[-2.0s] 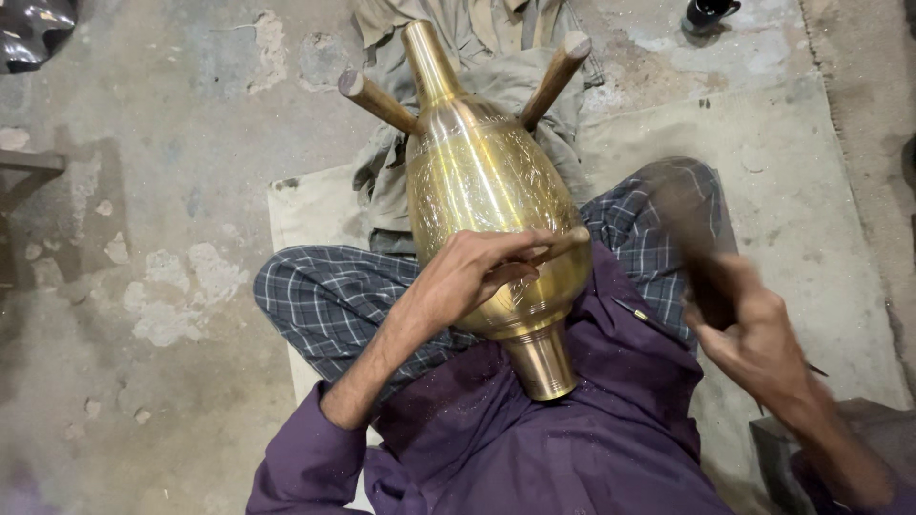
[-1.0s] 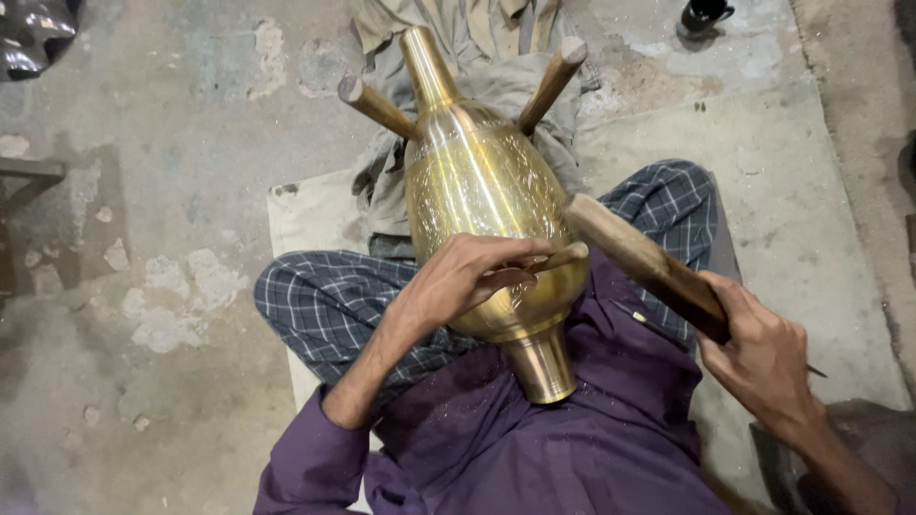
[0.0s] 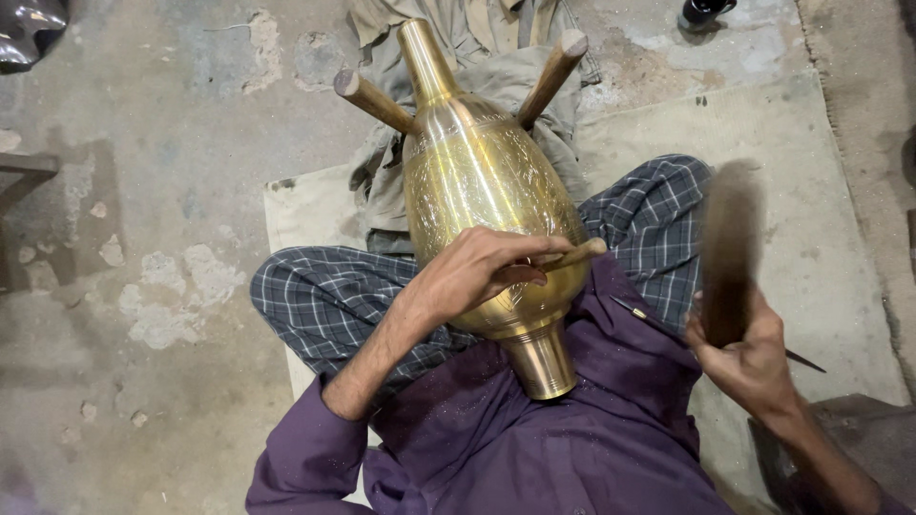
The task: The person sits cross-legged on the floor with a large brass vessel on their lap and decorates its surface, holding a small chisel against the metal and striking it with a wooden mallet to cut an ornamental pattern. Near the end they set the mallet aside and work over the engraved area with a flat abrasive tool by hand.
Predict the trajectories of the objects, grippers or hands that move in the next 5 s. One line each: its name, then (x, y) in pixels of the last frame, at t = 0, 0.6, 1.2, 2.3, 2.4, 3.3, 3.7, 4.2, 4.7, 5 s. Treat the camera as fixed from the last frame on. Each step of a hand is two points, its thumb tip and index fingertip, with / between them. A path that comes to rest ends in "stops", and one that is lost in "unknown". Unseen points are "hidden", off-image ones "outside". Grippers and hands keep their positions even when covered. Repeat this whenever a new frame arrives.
wooden mallet stick: (730, 260) (670, 279) (667, 313) (661, 254) (644, 256) (724, 235) (656, 252) (652, 246) (641, 245) (678, 256)
small chisel: (572, 257) (579, 272) (586, 298) (548, 240) (552, 241) (562, 253) (560, 259) stops
left hand: (537, 281)/(568, 239) (540, 286)/(577, 258) (542, 294)/(576, 280) (533, 272)/(548, 229) (536, 271)/(551, 226) (533, 280)/(558, 238) (531, 284)/(554, 243) stops
right hand: (687, 324)/(702, 293) (685, 318)/(700, 290) (680, 335)/(683, 308) (664, 311)/(683, 256) (673, 313)/(673, 252) (701, 286)/(730, 229) (698, 293)/(698, 248) (696, 286)/(693, 242) (690, 286)/(686, 240) (699, 290)/(711, 248)

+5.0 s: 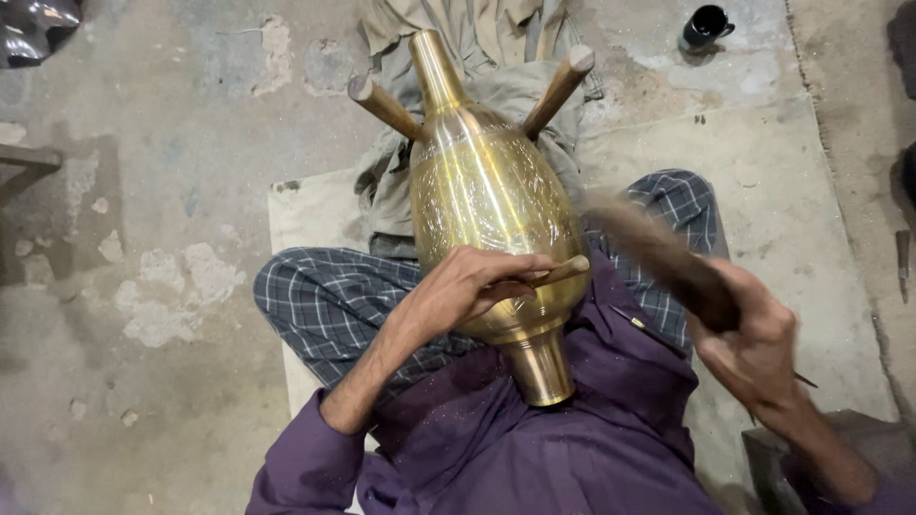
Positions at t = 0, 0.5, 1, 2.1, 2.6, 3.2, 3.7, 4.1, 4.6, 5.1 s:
wooden mallet stick: (676, 269) (732, 327) (650, 264) (694, 213) (639, 148) (584, 177) (576, 181) (596, 181) (576, 184) (578, 176)
small chisel: (558, 272) (569, 297) (553, 262) (535, 253) (498, 245) (477, 259) (472, 266) (465, 273) (463, 276) (467, 263)
left hand: (527, 294)/(551, 256) (524, 312)/(559, 285) (523, 289)/(551, 248) (517, 282)/(524, 238) (507, 269)/(491, 232) (500, 275)/(470, 249) (502, 275)/(464, 256) (495, 276)/(469, 266) (496, 275)/(468, 268) (496, 276)/(452, 247)
right hand: (695, 303)/(708, 261) (686, 319)/(689, 303) (674, 315)/(677, 256) (701, 269)/(706, 199) (698, 194)/(656, 126) (628, 184)/(574, 142) (623, 177)/(556, 147) (621, 177)/(542, 166) (571, 198)/(508, 171) (605, 172)/(530, 150)

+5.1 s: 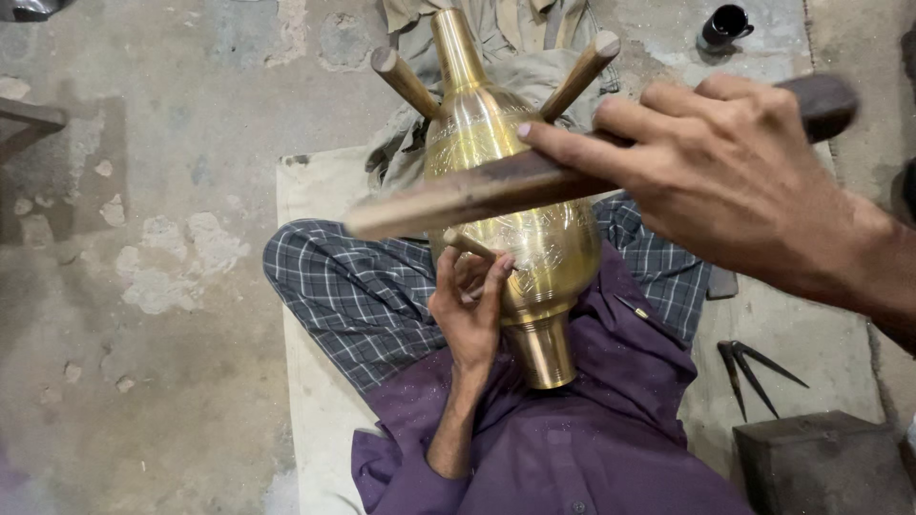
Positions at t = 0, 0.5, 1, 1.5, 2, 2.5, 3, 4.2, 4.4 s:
wooden mallet stick: (594, 163) (620, 162) (661, 215) (691, 227) (720, 210) (695, 236) (704, 252) (681, 256) (677, 255)
small chisel: (474, 248) (489, 240) (548, 236) (557, 247) (551, 246) (556, 248) (566, 255) (547, 252) (549, 253)
left hand: (502, 262)/(460, 231) (503, 258)/(479, 220) (527, 267)/(542, 228) (532, 273)/(557, 231) (529, 272)/(549, 226) (531, 273)/(553, 233) (533, 275)/(560, 241) (525, 281)/(543, 237) (526, 280)/(542, 236)
right hand: (622, 160)/(548, 134) (673, 175)/(617, 131) (685, 240)/(676, 195) (694, 274)/(701, 229) (694, 275)/(701, 243) (701, 278)/(710, 238) (699, 277)/(712, 238) (702, 273)/(690, 230) (697, 275)/(683, 232)

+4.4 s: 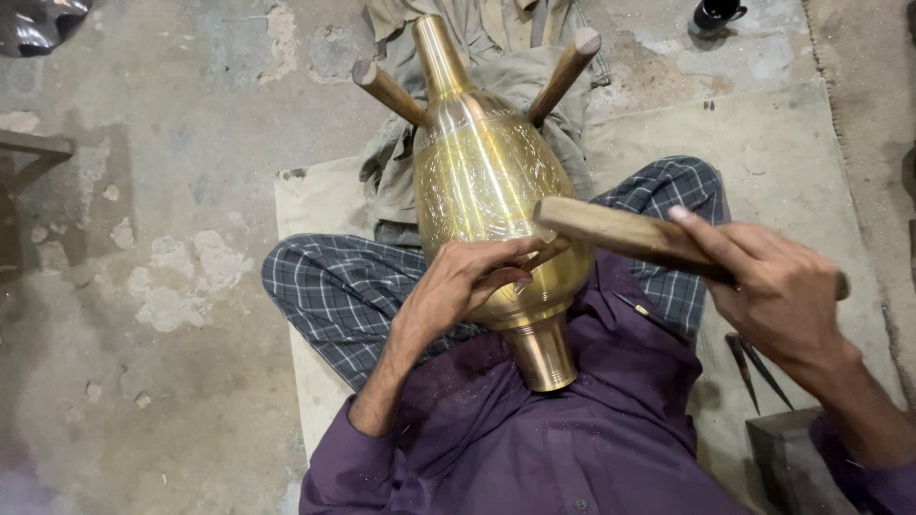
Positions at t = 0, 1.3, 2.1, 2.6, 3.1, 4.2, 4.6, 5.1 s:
wooden mallet stick: (680, 246) (675, 239) (683, 242) (690, 230) (689, 232) (668, 215) (633, 195) (636, 221)
small chisel: (547, 252) (527, 248) (537, 256) (537, 255) (488, 250) (506, 262) (499, 255) (492, 273)
left hand: (526, 280)/(539, 236) (515, 274)/(523, 233) (523, 282)/(536, 239) (521, 281)/(530, 239) (496, 274)/(485, 236) (511, 278)/(501, 243) (510, 276)/(491, 243) (508, 284)/(483, 254)
right hand: (703, 265)/(685, 222) (709, 276)/(693, 215) (715, 265)/(710, 216) (716, 258)/(711, 192) (727, 275)/(710, 206) (728, 241)/(673, 196) (697, 234)/(643, 170) (693, 228)/(628, 197)

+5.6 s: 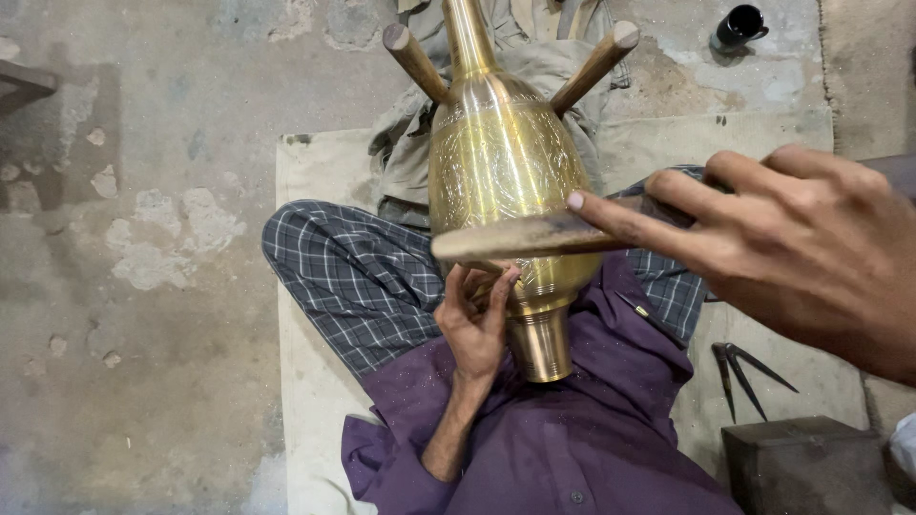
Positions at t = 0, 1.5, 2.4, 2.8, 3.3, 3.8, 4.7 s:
wooden mallet stick: (658, 216) (622, 199) (696, 237) (694, 223) (712, 217) (689, 261) (662, 269)
small chisel: (484, 266) (500, 253) (535, 245) (541, 252) (544, 243) (358, 261) (279, 260)
left hand: (507, 276)/(485, 251) (513, 270)/(488, 236) (518, 271)/(532, 227) (521, 275)/(540, 233) (526, 270)/(536, 228) (378, 286)/(356, 255) (319, 267)/(281, 251)
right hand: (686, 225)/(604, 208) (689, 234)/(638, 176) (713, 275)/(695, 208) (712, 262)/(724, 203) (724, 269)/(747, 202) (681, 319)/(690, 258) (632, 324)/(641, 270)

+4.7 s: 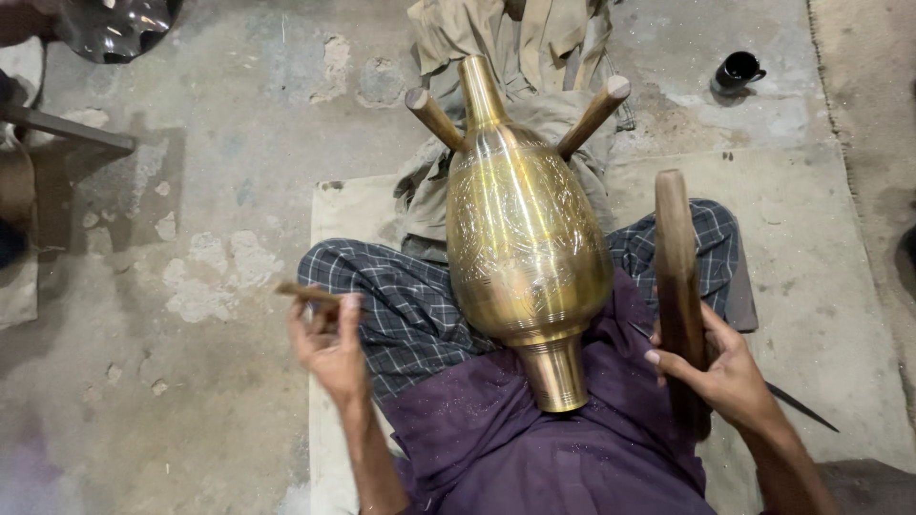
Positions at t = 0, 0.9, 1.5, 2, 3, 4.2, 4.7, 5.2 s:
wooden mallet stick: (681, 300) (660, 288) (653, 282) (655, 289) (692, 303) (685, 303) (707, 299) (720, 289)
small chisel: (312, 295) (424, 233) (528, 221) (554, 232) (585, 264) (589, 271) (585, 268) (581, 263)
left hand: (348, 300)/(314, 286) (428, 249)/(445, 245) (533, 253)/(538, 207) (541, 267)/(555, 206) (552, 286)/(588, 249) (554, 289)/(590, 259) (552, 286)/(587, 251) (547, 286)/(582, 248)
right hand: (654, 357)/(660, 302) (634, 329)/(646, 279) (646, 344)/(664, 279) (661, 347)/(673, 282) (694, 342)/(715, 286) (701, 344)/(720, 289) (712, 342)/(734, 283) (718, 329)/(746, 267)

